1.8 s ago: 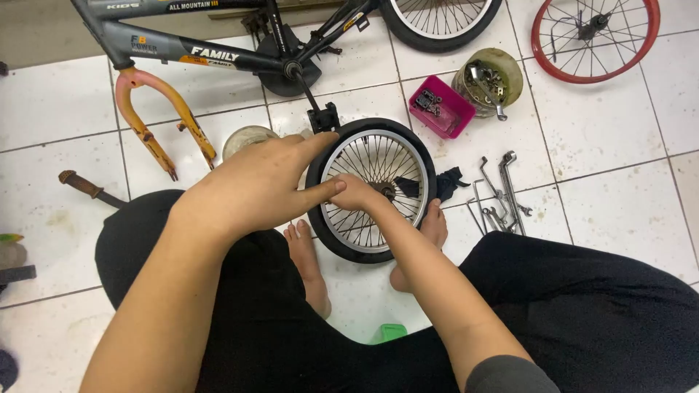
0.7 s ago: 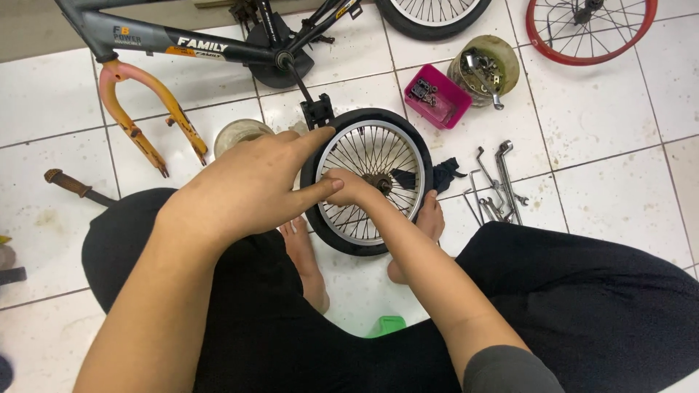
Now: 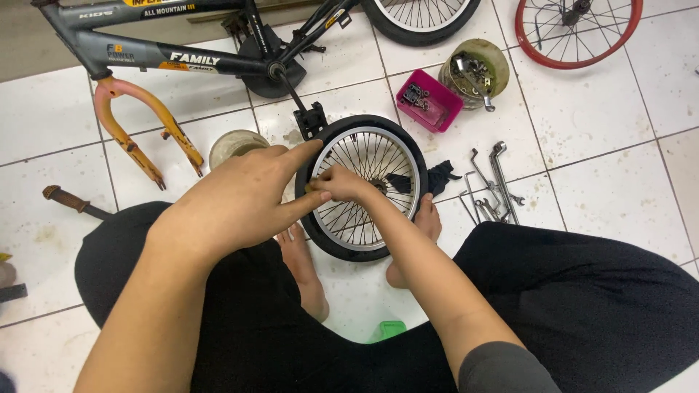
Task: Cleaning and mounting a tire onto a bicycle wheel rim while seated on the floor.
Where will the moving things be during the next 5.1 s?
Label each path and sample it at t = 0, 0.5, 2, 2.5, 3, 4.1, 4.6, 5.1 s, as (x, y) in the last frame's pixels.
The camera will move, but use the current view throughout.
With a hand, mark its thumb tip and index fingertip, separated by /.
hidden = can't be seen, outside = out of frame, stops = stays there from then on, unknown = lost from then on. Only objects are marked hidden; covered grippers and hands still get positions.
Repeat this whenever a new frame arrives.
small dirty yellow-brown sponge: (312, 186) (318, 163) (413, 197) (399, 240) hidden (377, 249) (342, 253) (355, 255)
left hand: (327, 196)/(321, 141) (326, 202)/(322, 145) (334, 213)/(332, 156) (329, 217)/(321, 156) (324, 216)/(317, 156) (329, 217)/(321, 156) stops
right hand: (308, 185)/(322, 197) (315, 158)/(318, 174) (413, 202)/(421, 205) (394, 239)/(402, 241) (408, 212)/(412, 201) (372, 250)/(381, 257) (338, 253)/(344, 259) (312, 211)/(318, 219)

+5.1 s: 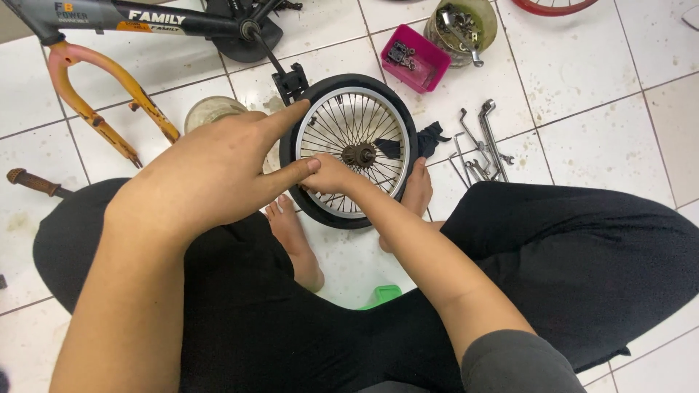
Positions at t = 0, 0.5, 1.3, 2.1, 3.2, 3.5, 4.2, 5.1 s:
small dirty yellow-brown sponge: (346, 221) (358, 222) (398, 152) (400, 122) (315, 108) (315, 135) (316, 193) hidden
left hand: (317, 165)/(306, 103) (316, 168)/(305, 106) (313, 179)/(306, 112) (324, 174)/(314, 115) (319, 154)/(313, 103) (318, 143)/(315, 100) (302, 151)/(288, 124) (309, 162)/(278, 136)
right hand: (299, 178)/(306, 185) (352, 222)/(359, 227) (406, 153)/(409, 158) (394, 117)/(396, 117) (315, 110)/(309, 108) (304, 137)/(296, 140) (322, 200)/(317, 204) (350, 221)/(344, 217)

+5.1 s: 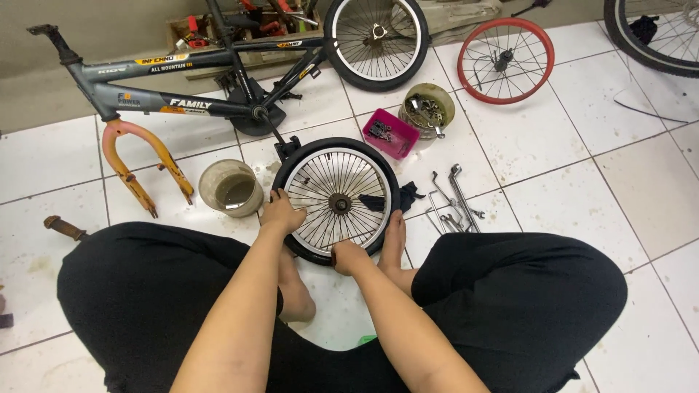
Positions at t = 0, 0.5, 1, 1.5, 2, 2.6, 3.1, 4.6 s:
small dirty yellow-brown sponge: hidden hidden (337, 254) (347, 180) (394, 164) (348, 143) (379, 158) (358, 146)
left hand: (305, 210)/(281, 190) (313, 202)/(284, 179) (313, 202)/(287, 180) (322, 109)/(321, 92) (248, 136)/(240, 122) (245, 133)/(240, 108) (242, 131)/(237, 108) (250, 148)/(246, 119)
right hand: (341, 264)/(335, 262) (341, 259)/(340, 257) (343, 258)/(338, 257) (348, 181)/(347, 175) (391, 164)/(390, 158) (350, 147)/(344, 139) (385, 162)/(377, 163) (358, 148)/(359, 146)

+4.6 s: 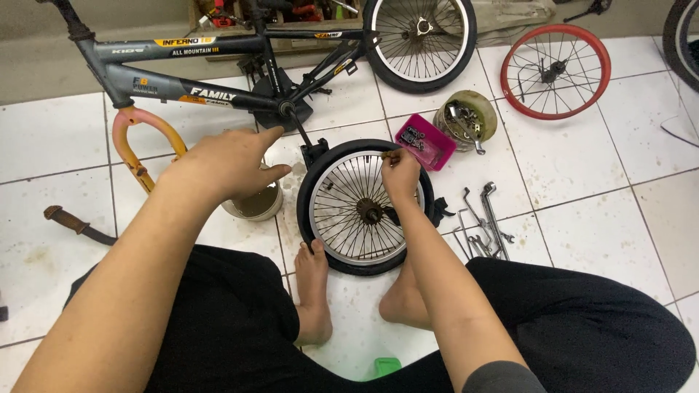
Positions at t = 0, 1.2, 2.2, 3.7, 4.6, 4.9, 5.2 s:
small dirty yellow-brown sponge: (390, 157) hidden (390, 150) (419, 182) (419, 196) (407, 189) (361, 199)
left hand: (285, 169)/(280, 131) (294, 175)/(286, 139) (284, 181)/(274, 148) (293, 189)/(272, 157) (293, 182)/(280, 152) (287, 184)/(261, 156) (287, 178)/(271, 148)
right hand: (389, 160)/(391, 157) (317, 236)/(311, 230) (392, 162)/(389, 160) (420, 183)/(417, 180) (421, 198)/(418, 192) (410, 191)/(407, 190) (363, 201)/(360, 196)

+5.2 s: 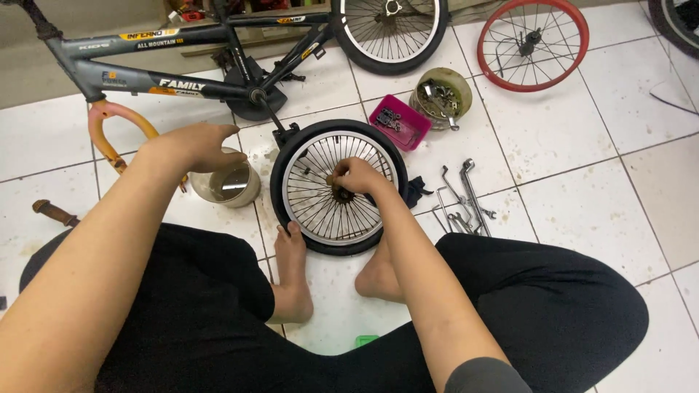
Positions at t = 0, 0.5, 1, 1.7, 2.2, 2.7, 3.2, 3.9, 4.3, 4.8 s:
bicycle wheel with black tire and silver rim: (339, 187) (339, 187) (343, 186) (345, 185) (339, 183) (330, 164) (330, 157) (334, 149) (341, 140) (336, 140)
small dirty yellow-brown sponge: (333, 179) (326, 186) (319, 189) (308, 194) (302, 180) (318, 151) (362, 133) (388, 122) (379, 102) (360, 99)
left hand: (248, 157)/(235, 131) (274, 152)/(263, 127) (247, 179)/(238, 153) (264, 169)/(258, 144) (277, 154)/(264, 139) (322, 136)/(305, 111) (333, 129)/(327, 101) (355, 115)/(360, 86) (348, 96)/(353, 81) (343, 95)/(343, 79)
right hand: (335, 181)/(333, 177) (329, 195)/(327, 194) (333, 188)/(334, 185) (311, 192)/(311, 191) (305, 183)/(306, 180) (319, 155)/(313, 151) (367, 138)/(367, 132) (387, 125)/(394, 121) (371, 102)/(374, 104) (351, 109)/(352, 102)

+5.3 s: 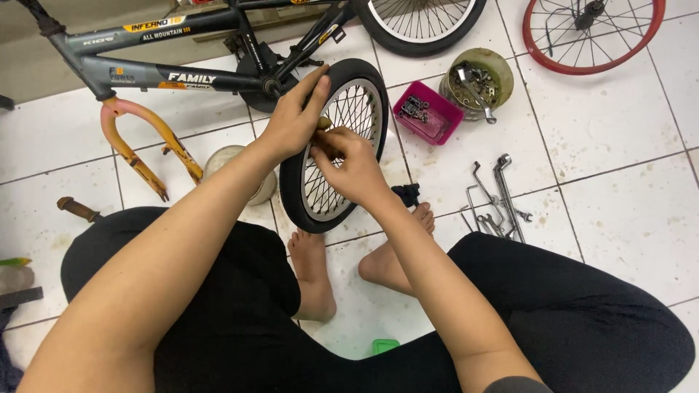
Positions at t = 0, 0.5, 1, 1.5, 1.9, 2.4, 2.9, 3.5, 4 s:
bicycle wheel with black tire and silver rim: (334, 146) (350, 152) (343, 149) (333, 145) (327, 144) (326, 144) (332, 147) (335, 157) (340, 165)
small dirty yellow-brown sponge: (322, 124) (360, 138) (339, 150) (307, 203) (321, 214) (356, 199) (352, 197) (345, 200) (351, 202)
left hand: (326, 79)/(331, 65) (360, 102)/(351, 71) (348, 95)/(340, 70) (321, 90)/(319, 69) (306, 87)/(307, 69) (311, 88)/(311, 66) (329, 93)/(325, 70) (341, 108)/(342, 83) (352, 119)/(354, 90)
right hand: (314, 149)/(309, 139) (363, 113)/(358, 119) (338, 134)/(344, 136) (303, 208)/(304, 207) (324, 225)/(321, 226) (351, 204)/(353, 205) (353, 201)/(352, 198) (345, 205)/(345, 206) (351, 205)/(349, 200)

